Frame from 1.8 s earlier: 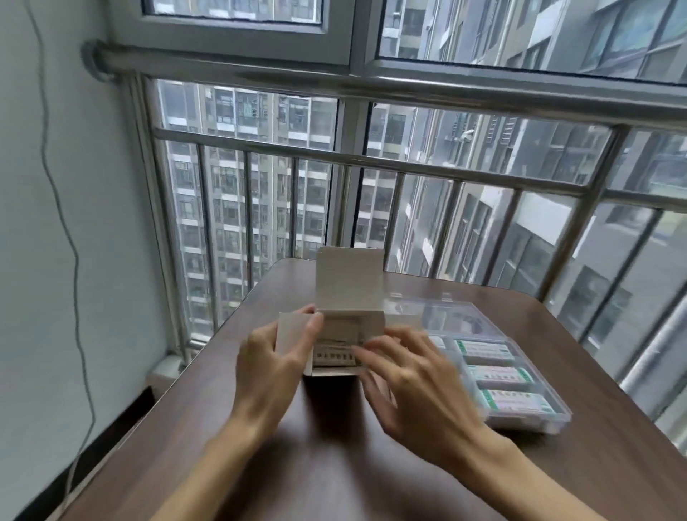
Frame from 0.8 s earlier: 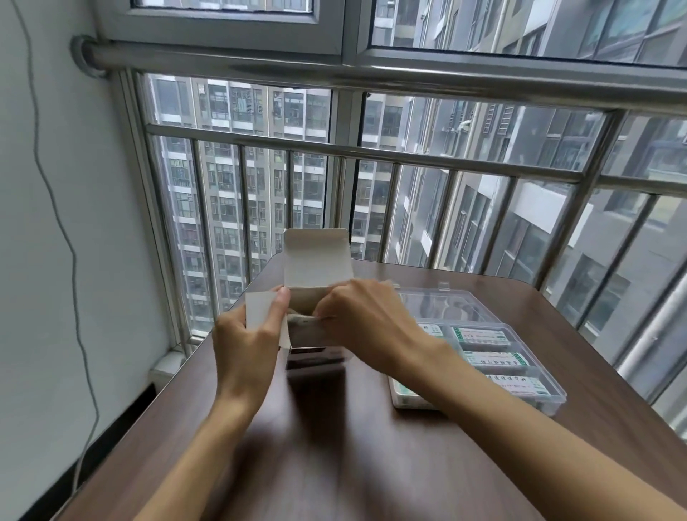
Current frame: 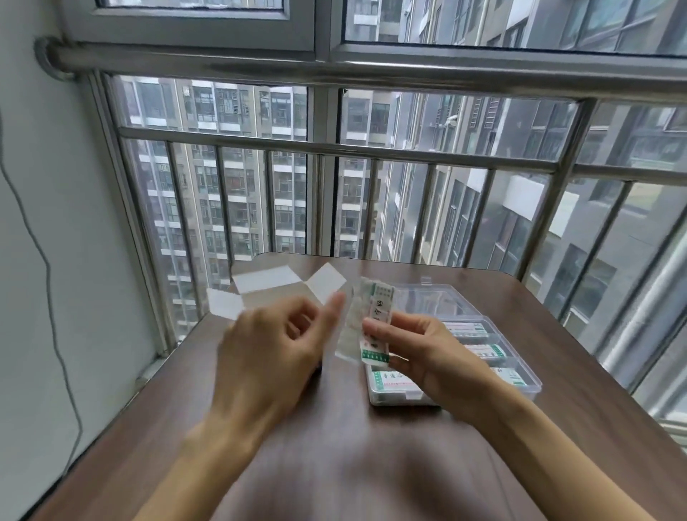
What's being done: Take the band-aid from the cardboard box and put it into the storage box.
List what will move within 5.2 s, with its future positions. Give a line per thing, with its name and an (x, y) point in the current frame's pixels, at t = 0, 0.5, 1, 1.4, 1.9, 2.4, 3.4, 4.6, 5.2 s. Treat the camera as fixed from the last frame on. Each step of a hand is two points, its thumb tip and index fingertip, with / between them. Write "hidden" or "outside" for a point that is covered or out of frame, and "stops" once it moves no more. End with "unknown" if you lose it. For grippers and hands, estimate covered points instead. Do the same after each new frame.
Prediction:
small bunch of wrapped band-aids: (366, 321) (402, 329) (391, 342) (379, 338) (351, 321) (355, 323) (398, 350) (406, 356) (403, 354)
single green and white band-aid: hidden hidden (401, 350) (401, 360) (400, 373) (401, 379) (408, 380) stops
left hand: (345, 291)/(323, 329) (393, 344)/(402, 340) (384, 346)/(391, 345) (383, 353)/(380, 338) (356, 327)/(358, 319) (355, 330)/(363, 327) (382, 339)/(389, 329) (397, 370)/(393, 360) (342, 307)/(338, 317)
right hand: (369, 329)/(349, 324) (389, 334)/(393, 328) (413, 328)/(409, 308) (413, 346)/(407, 331) (408, 366)/(406, 355) (396, 368)/(400, 349) (412, 349)/(402, 330) (430, 362)/(438, 359) (401, 313)/(401, 310)

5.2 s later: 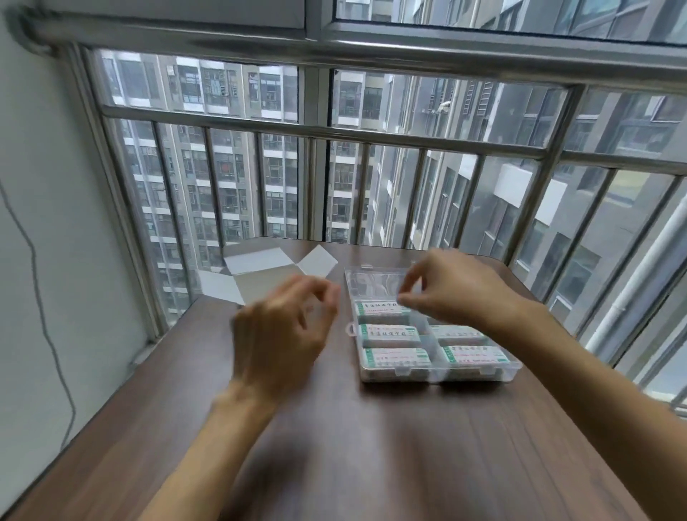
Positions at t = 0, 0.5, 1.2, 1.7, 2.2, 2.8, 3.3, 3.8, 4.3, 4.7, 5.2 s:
blue and white cardboard band-aid box: (272, 302) (274, 307) (293, 302) (296, 299) (278, 313) (317, 305) (292, 286) (280, 291) stops
stack of wrapped band-aids: hidden hidden hidden hidden (313, 265) (403, 295) (417, 304) (395, 322) (400, 338) (391, 339) (363, 327)
green and white wrapped band-aid: hidden hidden hidden hidden hidden hidden hidden hidden hidden (425, 351) (424, 319)
left hand: (334, 286)/(331, 296) (247, 274)/(250, 277) (273, 285)/(274, 291) (267, 276)/(269, 271) (226, 264)/(236, 276) (360, 287)/(331, 256) (326, 282)/(300, 243) (403, 314)/(416, 323) (406, 324)/(415, 337) (407, 318)/(407, 331) (373, 305)/(388, 325)
right hand: (392, 293)/(392, 291) (305, 307)/(308, 298) (321, 317)/(293, 313) (299, 306)/(288, 294) (318, 273)/(309, 267) (414, 299)/(401, 295) (422, 309)/(415, 305) (408, 317)/(411, 330) (421, 317)/(413, 313) (414, 329)/(417, 317) (439, 321)/(420, 310)

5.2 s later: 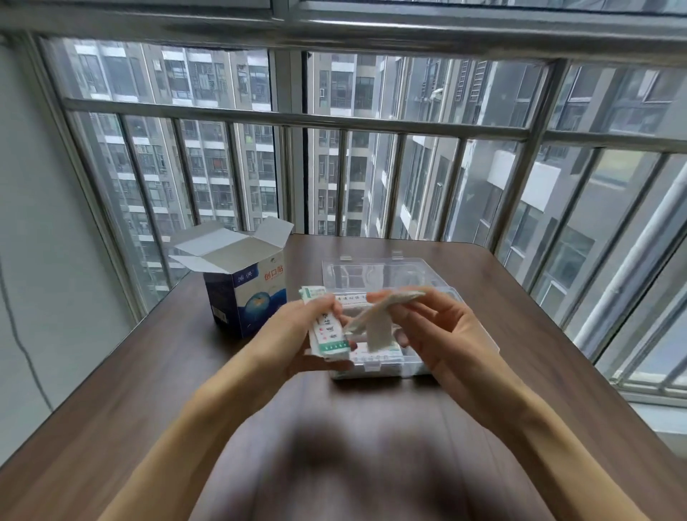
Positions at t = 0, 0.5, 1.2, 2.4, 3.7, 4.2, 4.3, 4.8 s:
stack of wrapped band-aids: (325, 323) (320, 344) (325, 280) (329, 304) (355, 298) (355, 282) (351, 287) (300, 272)
green and white wrapped band-aid: (382, 313) (381, 340) (371, 293) (362, 326) stops
single green and white band-aid: hidden hidden hidden hidden hidden (366, 295) (366, 301) (359, 308)
left hand: (337, 299)/(351, 320) (353, 291)/(377, 337) (354, 295)/(355, 289) (341, 315)/(344, 313) (349, 289)/(366, 295) (350, 285)/(355, 269) (339, 281)/(351, 277) (293, 271)/(302, 266)
right hand: (394, 315)/(378, 303) (391, 343)/(382, 341) (367, 297)/(358, 281) (386, 320)/(400, 323) (367, 281)/(360, 286) (384, 290)/(381, 265) (380, 296)/(377, 264) (371, 300)/(372, 294)

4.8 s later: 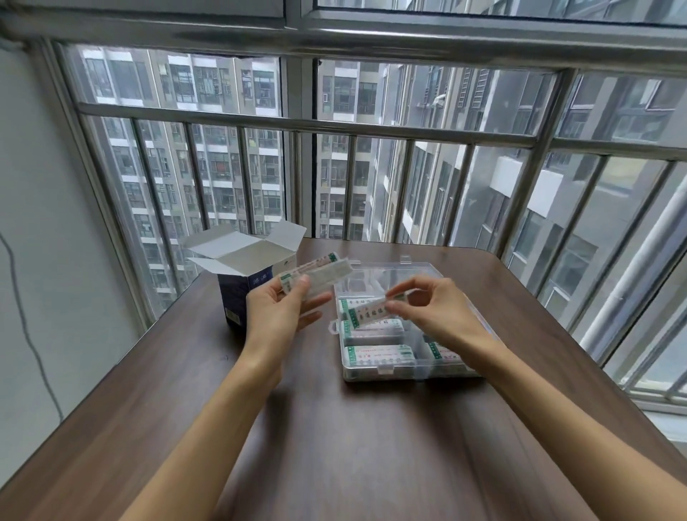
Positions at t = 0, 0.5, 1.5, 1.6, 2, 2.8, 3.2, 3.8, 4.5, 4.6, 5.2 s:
blue and white cardboard band-aid box: (255, 283) (255, 283) (255, 283) (255, 283) (255, 283) (255, 283) (255, 283) (255, 283) (255, 270) (272, 287) (276, 302)
stack of wrapped band-aids: (316, 275) (324, 280) (355, 298) (360, 302) (357, 300) (375, 356) stops
left hand: (308, 274)/(317, 269) (321, 280)/(325, 275) (349, 301)/(361, 298) (355, 305)/(365, 297) (350, 291)/(358, 286) (357, 348)/(368, 344) (364, 345)/(371, 343) (358, 331)/(368, 323) (214, 257)/(230, 257) (229, 267)/(243, 256) (232, 282)/(254, 263)
right hand: (383, 304)/(384, 298) (367, 309)/(369, 282) (388, 299)/(364, 304) (401, 280)/(369, 272) (360, 308)/(355, 274) (381, 348)/(377, 341) (406, 335)/(415, 337) (389, 323)/(417, 338) (294, 314)/(287, 315) (302, 331)/(292, 329) (255, 308)/(248, 289)

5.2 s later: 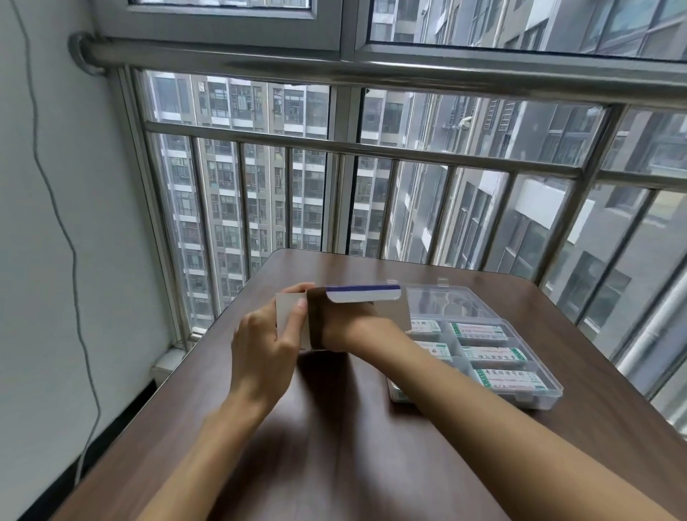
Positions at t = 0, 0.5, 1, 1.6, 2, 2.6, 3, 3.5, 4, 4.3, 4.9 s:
blue and white cardboard band-aid box: (335, 319) (325, 314) (321, 328) (324, 325) (324, 325) (324, 325) (324, 325) (324, 325) (324, 325) (319, 304) (331, 324)
pair of wrapped band-aids: hidden hidden (335, 269) (377, 291) (388, 297) (424, 309) (417, 341) (416, 350) (422, 349) stops
left hand: (298, 298)/(316, 280) (286, 289)/(307, 280) (283, 285)/(300, 284) (361, 281)/(369, 287) (379, 293)/(403, 292) (421, 303)/(422, 291) (412, 331)/(409, 325) (402, 335)/(411, 334) (293, 255)/(271, 238) (288, 285)/(285, 266) (307, 292)/(303, 280)
right hand: (306, 323)/(298, 303) (320, 328)/(337, 314) (333, 272)/(328, 268) (392, 281)/(390, 276) (413, 314)/(403, 307) (442, 309)/(431, 300) (435, 339)/(428, 329) (437, 342)/(426, 341) (372, 294)/(362, 261) (345, 336)/(343, 337) (315, 345)/(322, 336)

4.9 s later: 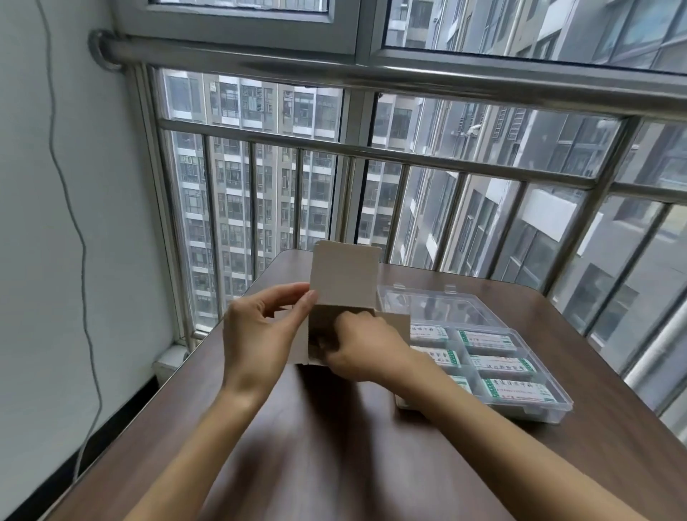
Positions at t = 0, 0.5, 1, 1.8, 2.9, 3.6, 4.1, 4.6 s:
blue and white cardboard band-aid box: (339, 327) (335, 324) (328, 326) (318, 327) stops
green and white wrapped band-aid: hidden hidden (345, 346) (358, 266) (513, 325) (500, 363) (500, 365) hidden
left hand: (316, 294)/(314, 281) (307, 292)/(304, 280) (311, 282)/(305, 266) (279, 224)/(285, 261) (516, 329)/(497, 311) (499, 352)/(491, 349) (490, 352)/(491, 345) (314, 283)/(309, 247)
right hand: (322, 347)/(329, 339) (334, 371)/(297, 348) (342, 352)/(323, 339) (369, 270)/(364, 255) (522, 330)/(510, 316) (502, 358)/(495, 352) (514, 357)/(510, 353) (375, 301)/(362, 273)

